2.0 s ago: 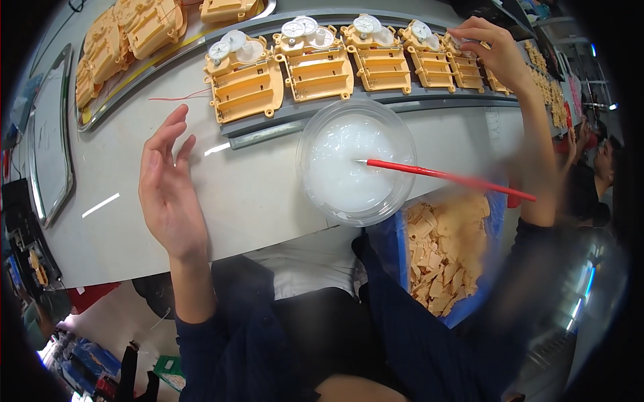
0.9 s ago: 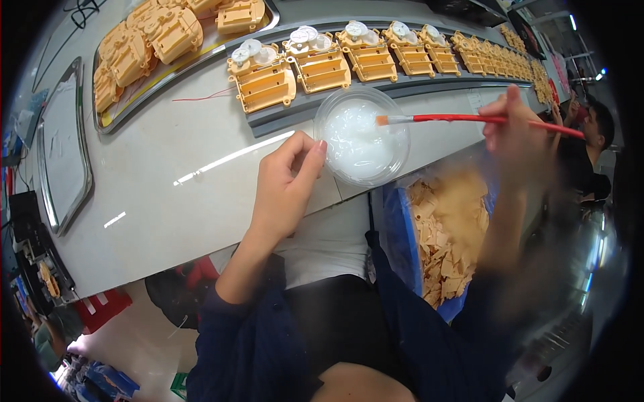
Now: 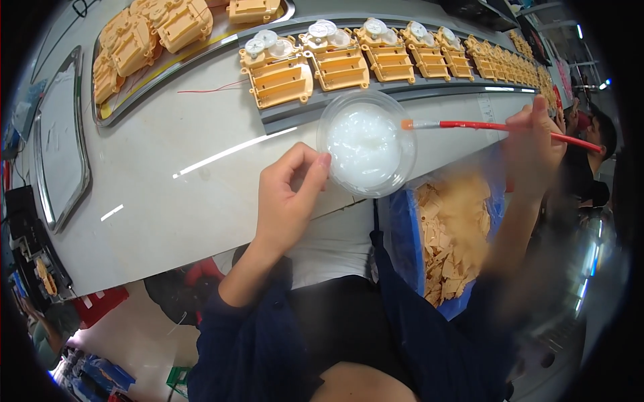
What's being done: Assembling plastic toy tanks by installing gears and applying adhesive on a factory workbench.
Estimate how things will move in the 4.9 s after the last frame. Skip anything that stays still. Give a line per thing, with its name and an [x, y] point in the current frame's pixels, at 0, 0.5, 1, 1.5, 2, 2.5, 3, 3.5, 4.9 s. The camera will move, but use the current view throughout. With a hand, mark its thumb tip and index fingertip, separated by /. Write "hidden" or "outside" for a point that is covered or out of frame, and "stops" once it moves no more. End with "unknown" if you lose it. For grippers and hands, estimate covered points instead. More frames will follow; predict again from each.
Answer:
red-handled brush: [501, 127] [431, 89] [403, 118] [388, 135] [435, 117] [428, 132] [468, 124] [449, 137] [489, 114]
left hand: [324, 159]/[323, 176] [277, 97]/[264, 24] [287, 107]/[278, 29] [286, 108]/[279, 30] [286, 110]/[278, 31] [286, 112]/[275, 32] [330, 59]/[352, 8] [410, 59]/[409, 15] [435, 54]/[446, 23]
right hand: [550, 104]/[515, 116] [471, 41]/[429, 54] [367, 114]/[362, 74] [362, 151]/[349, 88] [419, 122]/[415, 88] [426, 153]/[421, 99] [476, 129]/[477, 102] [464, 149]/[461, 98] [527, 92]/[498, 90]

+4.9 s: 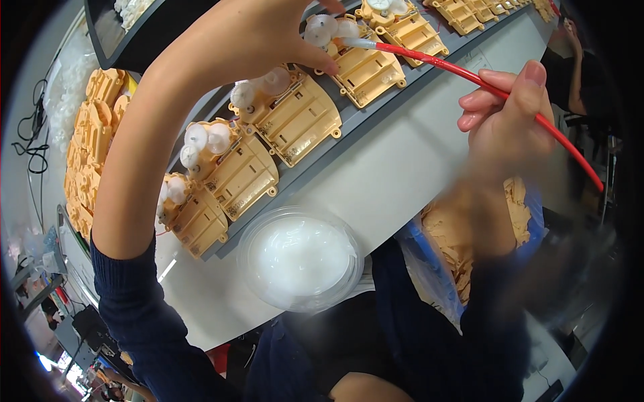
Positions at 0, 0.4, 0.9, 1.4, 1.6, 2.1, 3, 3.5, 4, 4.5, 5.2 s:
red-handled brush: [483, 82] [491, 88] [491, 86] [520, 75] [530, 65] [527, 62] [497, 234] [438, 229] [434, 203] stops
tan gearbox housing with white gears: [193, 216] [193, 216] [193, 216] [193, 216] [193, 216] [193, 216] [193, 216] [193, 216] [193, 216] [193, 197] [166, 259]
left hand: [354, 59]/outside [353, 60]/outside [353, 65]/outside [366, 65]/outside [388, 29]/outside [399, 35]/outside outside [200, 257]/[132, 207] [183, 221]/[137, 189] [178, 199]/[184, 190] [156, 271]/[156, 242]
right hand: [537, 69]/[484, 72] [566, 84]/[501, 83] [537, 54]/[481, 65] [580, 77]/[527, 67] [572, 59]/[526, 51] [541, 27]/[506, 49] [605, 246]/[551, 246] [455, 196]/[430, 213] [533, 202]/[527, 168] [524, 204]/[521, 192] [429, 203]/[423, 190]

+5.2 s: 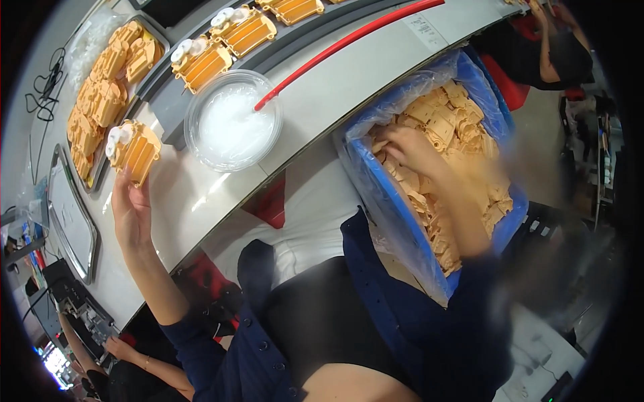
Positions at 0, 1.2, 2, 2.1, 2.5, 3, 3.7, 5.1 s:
tan gearbox housing with white gears: [134, 151] [239, 203] [273, 172] [265, 172] [282, 192] [284, 243] [304, 241] [292, 258]
tan plastic gearbox cover: hidden hidden [247, 183] [239, 181] [260, 203] [275, 254] [289, 258] [274, 268]
left hand: [123, 171]/[131, 155] [253, 235]/[228, 223] [303, 227]/[262, 204] [298, 228]/[257, 203] [303, 251]/[276, 219] [284, 311]/[248, 211] [298, 286]/[266, 233] [283, 289]/[270, 233]
right hand: [389, 151]/[381, 138] [395, 213]/[404, 146] [263, 212]/[225, 152] [257, 210]/[216, 149] [277, 231]/[229, 166] [299, 269]/[259, 250] [308, 258]/[306, 205] [289, 268]/[282, 243]

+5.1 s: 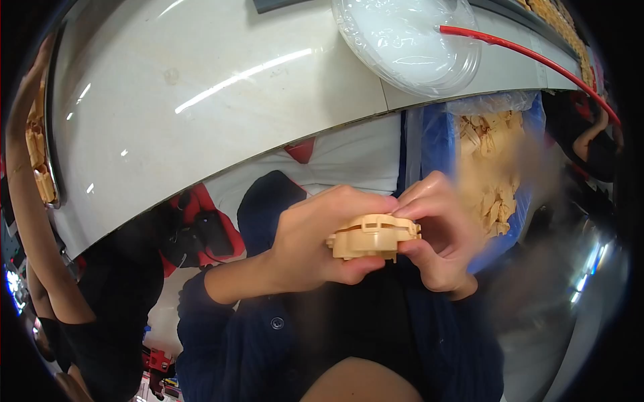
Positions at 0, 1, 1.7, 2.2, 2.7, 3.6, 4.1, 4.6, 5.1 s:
tan gearbox housing with white gears: [374, 227] [361, 222] [390, 202] [407, 233] [405, 228] [400, 209] [390, 236] [396, 218] [394, 232]
tan plastic gearbox cover: [372, 244] [367, 234] [414, 208] [426, 241] [425, 233] [402, 226] [388, 250] [396, 232] [394, 242]
left hand: [385, 279]/[379, 193] [371, 252]/[362, 202] [403, 282]/[393, 143] [392, 308]/[419, 172] [384, 309]/[419, 165] [396, 261]/[401, 179] [384, 260]/[400, 203] [393, 258]/[405, 185] [388, 259]/[399, 207]
right hand: [387, 247]/[397, 213] [386, 222]/[391, 189] [395, 242]/[416, 150] [421, 271]/[421, 204] [418, 260]/[427, 188] [391, 280]/[414, 183] [394, 249]/[397, 218] [417, 235]/[423, 199] [404, 242]/[418, 205]

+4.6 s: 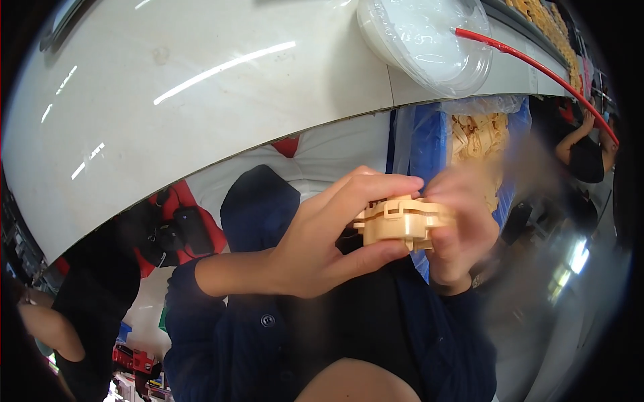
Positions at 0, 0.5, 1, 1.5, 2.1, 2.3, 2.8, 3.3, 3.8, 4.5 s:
tan gearbox housing with white gears: [402, 216] [400, 231] [390, 211] [386, 218] [384, 227] [381, 198] [360, 178] [342, 180] [406, 240] hidden
tan plastic gearbox cover: [402, 230] [400, 241] [389, 223] [388, 230] [384, 237] [378, 212] [356, 198] [341, 201] [407, 223] hidden
left hand: [398, 257]/[416, 183] [394, 259]/[403, 205] [381, 235]/[382, 184] [375, 255]/[393, 191] [371, 255]/[386, 202] [365, 242]/[354, 171] [320, 206]/[298, 143] [308, 234]/[293, 137] [308, 159]/[380, 169] unknown
right hand: [423, 234]/[429, 197] [411, 241]/[425, 203] [414, 225]/[426, 180] [408, 236]/[416, 192] [402, 237]/[413, 207] [405, 229]/[424, 165] [382, 240]/[389, 186] [389, 281]/[414, 166] [445, 259]/[465, 262] unknown

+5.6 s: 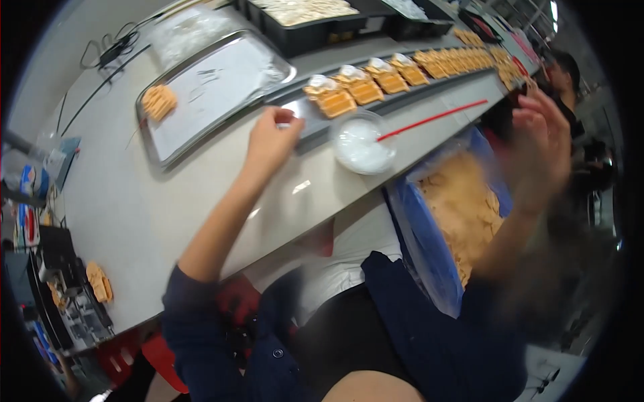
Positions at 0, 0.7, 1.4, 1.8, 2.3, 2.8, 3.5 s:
tan gearbox housing with white gears: [330, 96] [323, 95] [301, 111] [351, 170] [374, 214] [362, 214] [321, 257]
tan plastic gearbox cover: hidden hidden [465, 182] [464, 172] [400, 208] [369, 209] [326, 263]
left hand: [298, 121]/[285, 119] [313, 92]/[303, 98] [281, 112]/[273, 106] [322, 191]/[286, 159] [351, 219]/[347, 194] [350, 228]/[343, 192] [341, 283]/[297, 257]
right hand: [528, 114]/[526, 92] [435, 176]/[441, 161] [471, 187]/[476, 182] [465, 182]/[466, 166] [412, 235]/[405, 193] [383, 236]/[368, 203] [336, 257]/[322, 237]

